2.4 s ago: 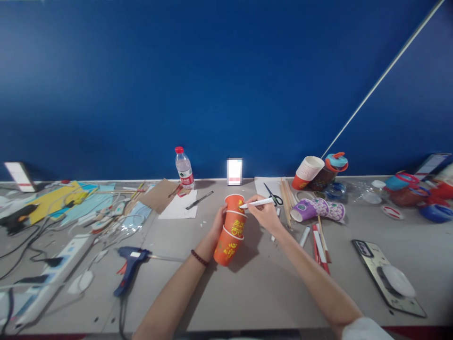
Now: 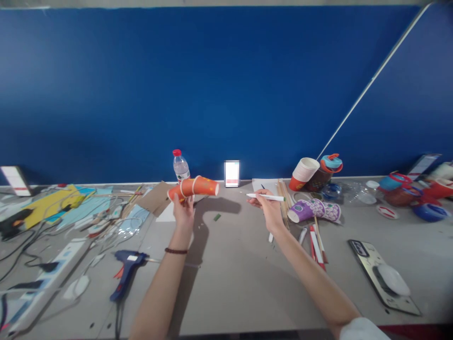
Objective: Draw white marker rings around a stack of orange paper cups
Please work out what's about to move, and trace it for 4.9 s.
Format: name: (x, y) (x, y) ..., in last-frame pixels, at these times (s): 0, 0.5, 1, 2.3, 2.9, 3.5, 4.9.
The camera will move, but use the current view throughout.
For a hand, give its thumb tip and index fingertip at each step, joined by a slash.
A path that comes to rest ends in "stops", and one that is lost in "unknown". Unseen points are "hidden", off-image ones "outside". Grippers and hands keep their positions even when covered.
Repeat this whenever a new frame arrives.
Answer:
stack of orange paper cups: (193, 188) (218, 208) (233, 227) stops
white marker pen: (265, 196) (266, 197) (259, 202) (255, 205) stops
left hand: (177, 193)/(181, 191) (203, 194)/(211, 191) (226, 202)/(237, 205) (228, 204)/(235, 201) (227, 204)/(236, 203) (227, 203)/(237, 204) (227, 203)/(239, 209)
right hand: (255, 193)/(256, 194) (255, 194)/(255, 195) (247, 201)/(248, 201) (243, 204)/(244, 205) (245, 203)/(247, 204) (246, 204)/(247, 207) (243, 204)/(244, 203)

